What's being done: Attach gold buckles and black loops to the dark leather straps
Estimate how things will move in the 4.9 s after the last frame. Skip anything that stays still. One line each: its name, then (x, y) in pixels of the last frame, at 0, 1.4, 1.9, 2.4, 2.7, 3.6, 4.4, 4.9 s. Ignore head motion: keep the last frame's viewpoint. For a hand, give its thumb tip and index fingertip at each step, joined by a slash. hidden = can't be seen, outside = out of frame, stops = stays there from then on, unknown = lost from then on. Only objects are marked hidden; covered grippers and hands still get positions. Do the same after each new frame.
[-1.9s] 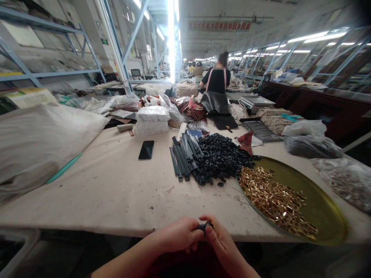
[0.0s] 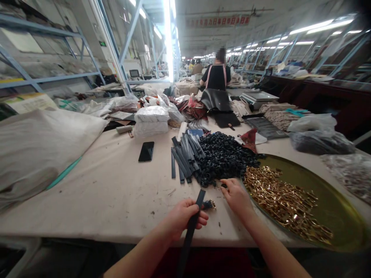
dark leather strap: (191, 228) (193, 206) (175, 254) (209, 235) (209, 229) (228, 245) (218, 232) (230, 218)
small black loop: (223, 185) (225, 218) (216, 230) (218, 225) (219, 221) hidden hidden hidden
left hand: (202, 208)/(204, 209) (182, 204)/(180, 198) (204, 238)/(213, 240) (210, 236)/(210, 248) (206, 232)/(210, 227) (223, 241)/(222, 224) (218, 236)/(215, 243) (228, 220)/(228, 229)
right hand: (222, 188)/(220, 185) (226, 217)/(226, 211) (217, 231)/(215, 225) (213, 236)/(208, 232) (220, 223)/(218, 221) (221, 238)/(220, 247) (276, 211)/(274, 212) (245, 209)/(246, 216)

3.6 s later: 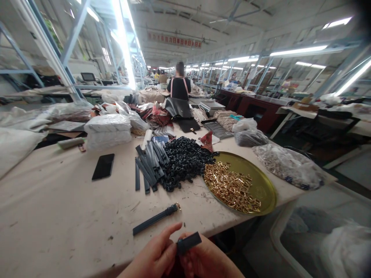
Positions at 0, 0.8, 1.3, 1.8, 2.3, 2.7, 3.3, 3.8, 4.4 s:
dark leather strap: (185, 245) (177, 235) (189, 217) (179, 226) (176, 232) (177, 230) (179, 230) (177, 227) (171, 219)
gold buckle: hidden hidden (198, 208) (180, 223) (174, 233) (173, 234) (175, 233) (172, 229) (165, 221)
left hand: (179, 242)/(183, 225) (176, 239)/(175, 247) (186, 220)/(187, 229) (184, 229)/(184, 233) (179, 232)/(176, 241) (177, 234)/(176, 241) (177, 233)/(178, 241) (176, 229)/(172, 235) (171, 228)/(166, 230)
right hand: (179, 240)/(179, 250) (225, 199)/(224, 200) (200, 205)/(202, 210) (183, 222)/(183, 226) (180, 226)/(177, 235) (181, 222)/(182, 233) (184, 224)/(182, 232) (180, 222)/(180, 229) (166, 221)/(170, 225)

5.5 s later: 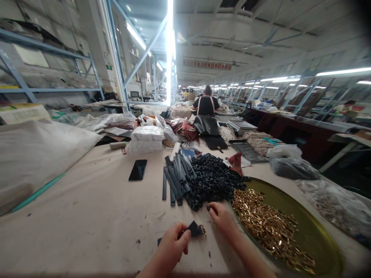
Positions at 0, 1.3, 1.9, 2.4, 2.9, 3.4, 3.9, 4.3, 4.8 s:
dark leather strap: (189, 230) (195, 236) (195, 250) (191, 255) (192, 259) (194, 262) (189, 260) (190, 262) (191, 277)
gold buckle: hidden (202, 229) (195, 245) (204, 249) hidden hidden hidden hidden hidden
small black loop: (209, 208) (200, 233) (203, 250) (199, 260) (195, 260) (196, 263) (194, 262) (193, 262) (192, 276)
left hand: (191, 230)/(190, 237) (198, 240)/(201, 245) (197, 249)/(196, 238) (197, 255)/(195, 254) (195, 263)/(196, 258) (197, 268)/(199, 258) (194, 265)/(196, 255) (189, 265)/(200, 255) (188, 267)/(197, 259)
right hand: (209, 209)/(206, 210) (202, 235)/(194, 231) (202, 243)/(198, 245) (199, 254)/(200, 257) (197, 252)/(200, 252) (199, 258)/(200, 260) (197, 257)/(198, 258) (196, 260)/(198, 258) (198, 275)/(198, 277)

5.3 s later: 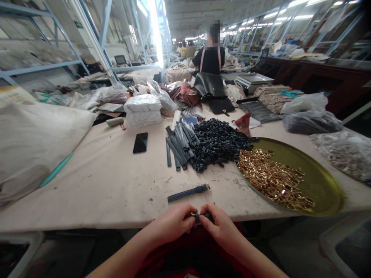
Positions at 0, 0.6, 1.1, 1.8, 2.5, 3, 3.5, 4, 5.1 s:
dark leather strap: (198, 219) (196, 223) (200, 218) (199, 190) (108, 188) stops
dark leather strap: (169, 152) (169, 152) (169, 152) (169, 152) (167, 153) (171, 188) (184, 220) (188, 224) (199, 198)
gold buckle: hidden hidden (216, 216) (164, 190) (129, 172) stops
small black loop: hidden hidden hidden hidden hidden (220, 163) (213, 188) (207, 190) (209, 194)
left hand: (193, 219)/(198, 220) (195, 228)/(191, 238) (197, 224)/(192, 236) (198, 195)/(201, 185) (160, 164)/(166, 160) (176, 195)/(182, 195) (199, 206)/(201, 201) (201, 211)/(205, 207) (198, 200)/(200, 209)
right hand: (202, 218)/(202, 220) (205, 222)/(204, 226) (207, 223)/(211, 225) (200, 184)/(201, 188) (206, 187)/(204, 185) (221, 166)/(219, 164) (214, 185)/(209, 184) (206, 196)/(207, 200) (209, 193)/(211, 196)

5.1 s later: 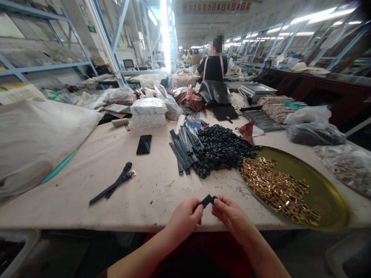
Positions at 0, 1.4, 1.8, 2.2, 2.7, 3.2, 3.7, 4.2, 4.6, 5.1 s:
dark leather strap: (202, 204) (203, 203) (205, 204) (206, 207) (204, 193) (204, 206) (205, 211) (207, 210) stops
gold buckle: hidden hidden hidden hidden (215, 193) (213, 200) (213, 205) (202, 214) (202, 217) (203, 214)
left hand: (203, 206)/(204, 215) (203, 200)/(199, 206) (211, 206)/(205, 210) (207, 212)/(205, 214) (211, 197)/(208, 200) (206, 207)/(205, 217) (205, 216)/(204, 224) (206, 215)/(204, 225) (207, 217)/(203, 225) (210, 217)/(205, 224)
right hand: (215, 199)/(216, 202) (257, 181)/(256, 179) (253, 182)/(251, 179) (247, 176)/(248, 174) (219, 189)/(218, 186) (217, 201)/(214, 197) (215, 205)/(214, 202) (210, 210)/(206, 214) (208, 212)/(207, 217) (210, 214)/(208, 219)

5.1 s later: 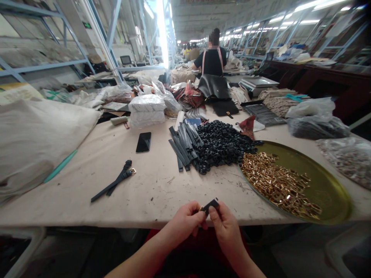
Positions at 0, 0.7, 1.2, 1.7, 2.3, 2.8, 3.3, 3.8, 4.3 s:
dark leather strap: (209, 207) (203, 197) (195, 190) (199, 187) (180, 210) (201, 199) (201, 201) (198, 201) (198, 199)
gold buckle: (202, 210) (197, 196) hidden hidden hidden hidden hidden hidden hidden
small black loop: hidden hidden (209, 168) (208, 189) (207, 195) (208, 195) (208, 196) (203, 199) (203, 196)
left hand: (209, 213)/(204, 220) (203, 199)/(202, 197) (196, 193)/(196, 196) (198, 189)/(198, 194) (198, 200)/(199, 203) (202, 200)/(200, 207) (199, 204)/(198, 209) (200, 201)/(200, 210) (201, 199)/(203, 206)
right hand: (210, 210)/(208, 215) (208, 192)/(205, 202) (208, 169)/(206, 167) (210, 188)/(207, 187) (208, 192)/(205, 190) (210, 194)/(207, 190) (211, 195)/(206, 190) (205, 196)/(202, 193) (205, 198)/(204, 195)

